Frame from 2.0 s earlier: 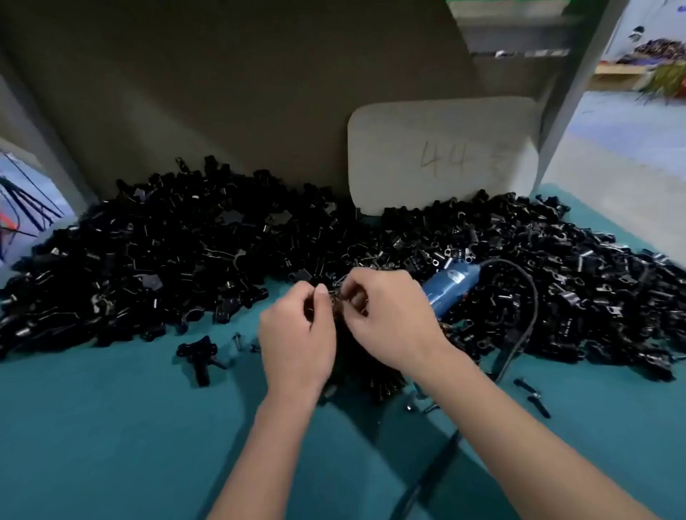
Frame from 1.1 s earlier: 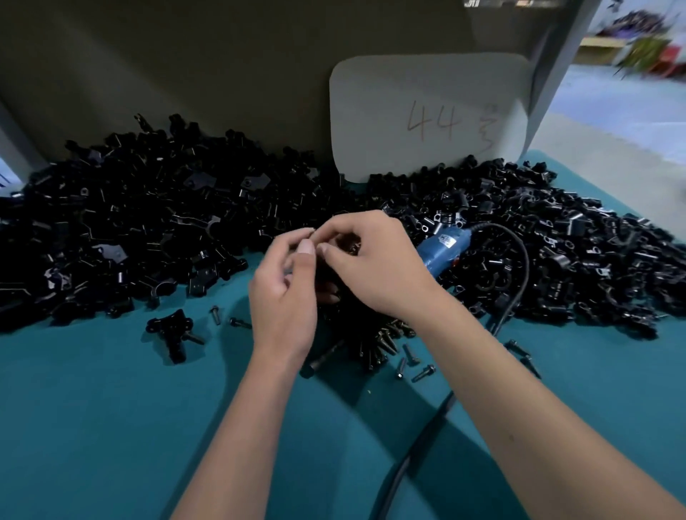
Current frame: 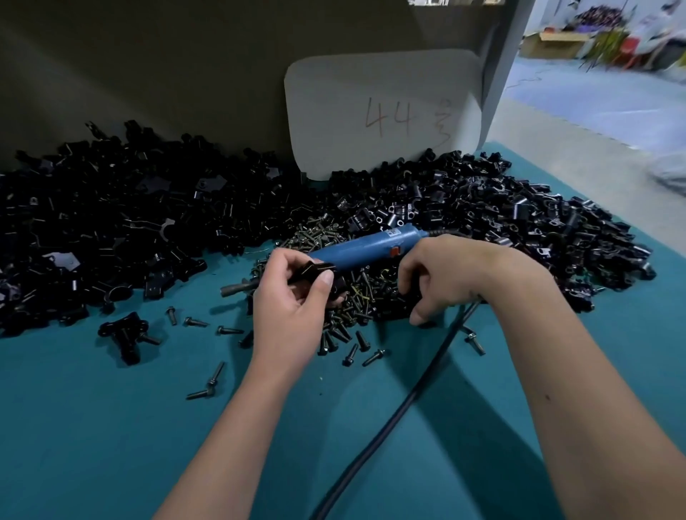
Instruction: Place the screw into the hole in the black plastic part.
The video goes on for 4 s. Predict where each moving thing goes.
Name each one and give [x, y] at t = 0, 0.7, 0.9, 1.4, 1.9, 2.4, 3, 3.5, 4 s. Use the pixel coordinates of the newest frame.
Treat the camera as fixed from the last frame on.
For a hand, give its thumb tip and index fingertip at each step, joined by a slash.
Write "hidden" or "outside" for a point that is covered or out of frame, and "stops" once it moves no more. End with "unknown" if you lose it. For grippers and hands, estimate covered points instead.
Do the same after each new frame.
black plastic clamp part: [313, 276] [265, 305] [298, 310] [323, 307] [328, 310] [332, 302] [333, 306] [330, 307] [324, 307]
small black plastic clamp half: hidden [387, 294] [384, 305] [379, 291] [373, 286] [349, 297] [343, 301] [340, 303] hidden
left hand: [324, 272]/[314, 270] [281, 292]/[259, 316] [305, 307]/[279, 313] [336, 322]/[336, 284] [350, 319]/[340, 288] [339, 299]/[341, 280] [344, 311]/[338, 287] [338, 317]/[331, 292] [338, 311]/[326, 293]
right hand: [409, 323]/[402, 295] [364, 327]/[368, 307] [382, 325]/[366, 300] [362, 303]/[367, 269] [362, 299]/[359, 251] [354, 307]/[350, 278] [347, 321]/[341, 284] [344, 326]/[338, 287] [363, 302]/[359, 289]

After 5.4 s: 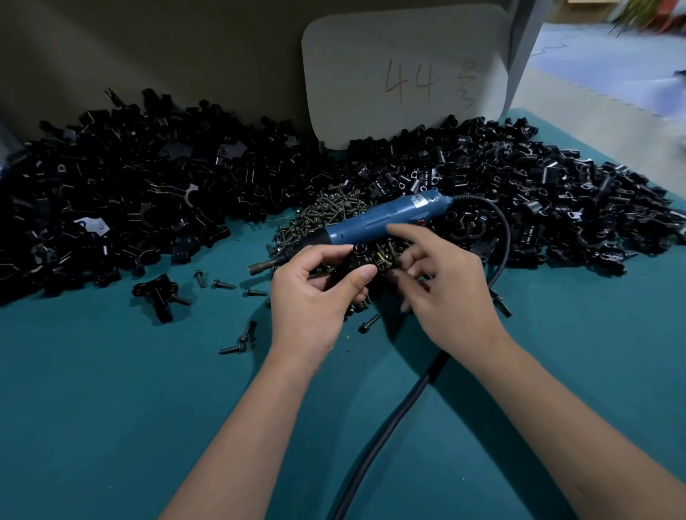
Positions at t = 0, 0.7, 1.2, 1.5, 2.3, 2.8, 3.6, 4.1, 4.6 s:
black plastic clamp part: [354, 268] [363, 268] [371, 270] [366, 269] [367, 276] [365, 277] [338, 255] [356, 261] [357, 265]
metal screw: [392, 274] [381, 258] [381, 254] [382, 259] [379, 258] [377, 262] [332, 239] [351, 246] [353, 251]
metal screw: hidden hidden hidden hidden hidden hidden [370, 295] [388, 254] [380, 255]
left hand: [372, 268]/[359, 250] [380, 274]/[370, 252] [390, 280]/[380, 261] [386, 277]/[374, 256] [385, 283]/[377, 263] [386, 284]/[375, 264] [356, 268]/[341, 246] [375, 281]/[361, 257] [378, 286]/[364, 261]
right hand: [396, 270]/[389, 234] [382, 263]/[384, 259] [384, 243]/[401, 276] [389, 248]/[403, 283] [385, 248]/[403, 292] [384, 250]/[399, 283] [369, 296]/[377, 296] [396, 246]/[388, 261] [384, 248]/[381, 258]

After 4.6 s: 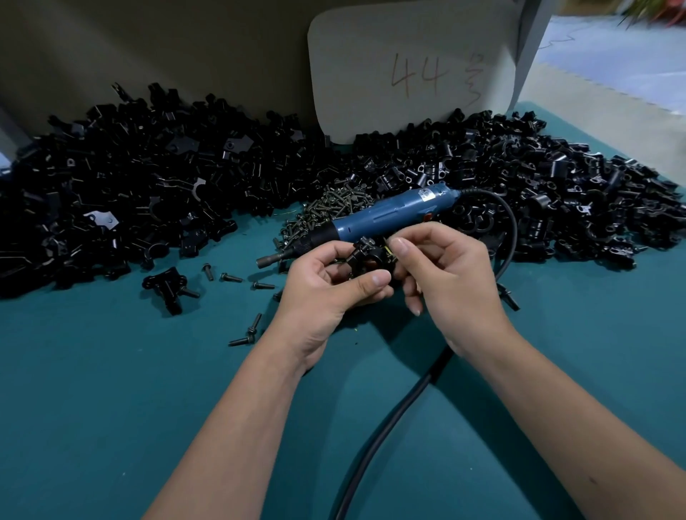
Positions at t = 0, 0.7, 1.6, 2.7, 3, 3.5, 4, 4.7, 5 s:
left hand: [387, 279]/[371, 254] [388, 268]/[386, 247] [391, 269]/[390, 250] [398, 274]/[386, 251] [389, 268]/[382, 245] [391, 267]/[378, 245] [394, 268]/[380, 251] [389, 266]/[374, 246] [396, 269]/[377, 249]
right hand: [392, 241]/[389, 250] [388, 245]/[393, 248] [392, 242]/[390, 247] [393, 245]/[405, 258] [392, 241]/[376, 238] [392, 242]/[381, 244] [393, 241]/[383, 247] [390, 240]/[381, 238] [392, 245]/[395, 253]

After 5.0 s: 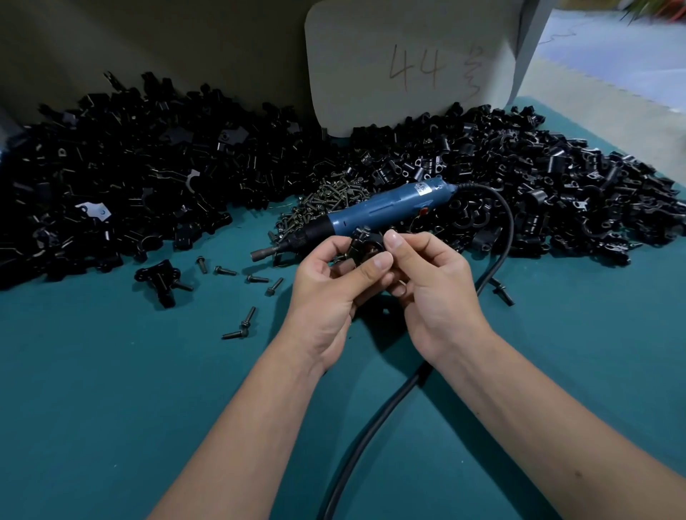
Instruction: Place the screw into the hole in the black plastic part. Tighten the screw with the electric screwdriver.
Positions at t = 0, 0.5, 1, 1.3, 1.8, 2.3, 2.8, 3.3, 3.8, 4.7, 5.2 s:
blue electric screwdriver: [357, 217] [357, 217] [357, 217] [359, 219] [389, 186] [497, 138] [487, 124] [468, 112] [459, 116] [465, 110] [467, 110]
black plastic clamp part: [367, 247] [352, 255] [338, 255] [301, 245] [240, 245] [311, 247] [324, 250] [324, 250] [321, 251] [322, 253] [328, 253]
metal screw: [384, 238] [371, 244] [357, 251] hidden hidden hidden hidden hidden hidden hidden hidden
left hand: [390, 263]/[372, 243] [366, 228]/[376, 246] [340, 232]/[342, 251] [319, 229]/[314, 251] [245, 216]/[261, 241] [327, 228]/[317, 257] [341, 234]/[325, 260] [341, 235]/[334, 260] [338, 237]/[334, 261] [331, 239]/[328, 255] [340, 233]/[333, 264]
right hand: [387, 239]/[389, 247] [378, 238]/[374, 249] [363, 241]/[367, 263] [370, 178]/[407, 222] [373, 161]/[414, 165] [503, 39]/[517, 72] [470, 44]/[495, 59] [442, 65]/[469, 67] [433, 66]/[460, 73] [431, 73]/[455, 65] [433, 71]/[460, 65]

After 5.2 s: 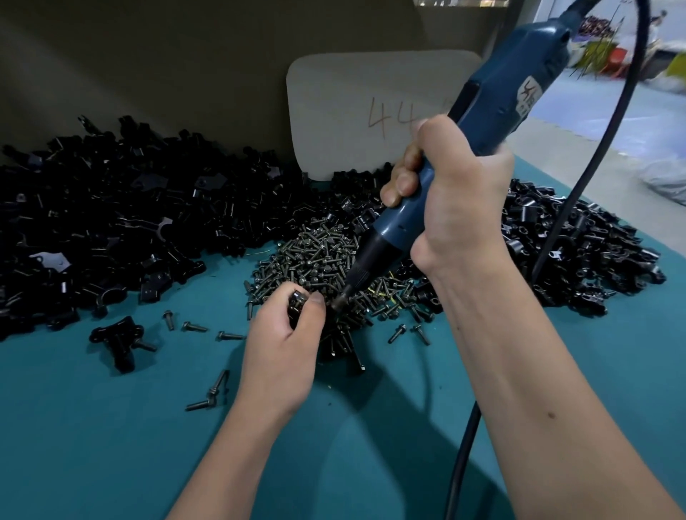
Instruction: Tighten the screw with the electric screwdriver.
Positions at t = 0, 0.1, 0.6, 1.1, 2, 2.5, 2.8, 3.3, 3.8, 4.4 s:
blue electric screwdriver: [443, 174] [443, 172] [474, 160] [456, 178] [454, 178] [452, 178] [451, 181] [448, 187] [447, 185] [462, 202]
black plastic clamp part: [305, 311] [304, 309] [306, 307] [317, 315] [317, 315] [320, 314] [323, 317] [321, 321] [321, 320] [322, 315]
left hand: [317, 291]/[310, 322] [316, 289]/[310, 321] [336, 289]/[310, 317] [352, 303]/[317, 328] [347, 305]/[339, 325] [351, 305]/[328, 328] [354, 307]/[327, 331] [358, 314]/[329, 328] [359, 309]/[323, 337] [352, 302]/[322, 314]
right hand: [408, 137]/[434, 133] [405, 127]/[431, 127] [462, 78]/[471, 108] [448, 102]/[459, 133] [435, 119]/[455, 134] [432, 130]/[450, 142] [432, 133]/[452, 147] [428, 141]/[450, 152] [429, 135]/[449, 147] [450, 137]/[465, 162]

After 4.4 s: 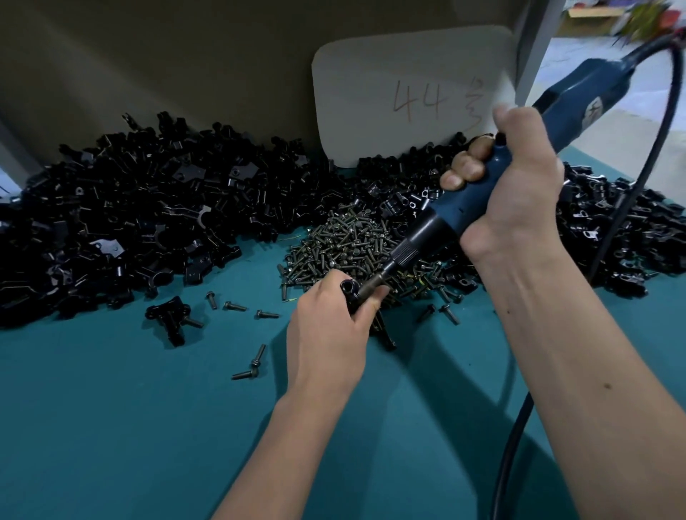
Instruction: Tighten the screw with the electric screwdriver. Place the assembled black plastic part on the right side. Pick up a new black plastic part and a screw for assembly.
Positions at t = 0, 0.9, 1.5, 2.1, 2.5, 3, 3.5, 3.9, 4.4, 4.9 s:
blue electric screwdriver: [494, 180] [376, 240] [369, 282] stops
black plastic clamp part: [353, 296] [323, 289] [612, 256] [644, 321] stops
small black plastic clamp half: hidden hidden hidden hidden [536, 282] [524, 219] [348, 243] [362, 240] [365, 208] [368, 210]
black plastic clamp part: hidden hidden hidden hidden hidden hidden hidden [269, 262] [334, 228] [353, 231]
left hand: [383, 282]/[354, 294] [310, 255]/[332, 293] outside/[657, 272] [671, 299]/[648, 331] [515, 305]/[524, 292] [480, 262]/[496, 254] [262, 264]/[238, 237] [267, 272]/[279, 250] [348, 247]/[334, 208] [362, 249]/[349, 214]
right hand: [482, 115]/[497, 140] [385, 216]/[394, 208] [658, 270]/[654, 285] [680, 252]/[675, 270] [553, 278]/[541, 264] [523, 225]/[546, 230] [339, 252]/[377, 253] [313, 246]/[370, 245] [357, 210]/[364, 198] [383, 229]/[382, 204]

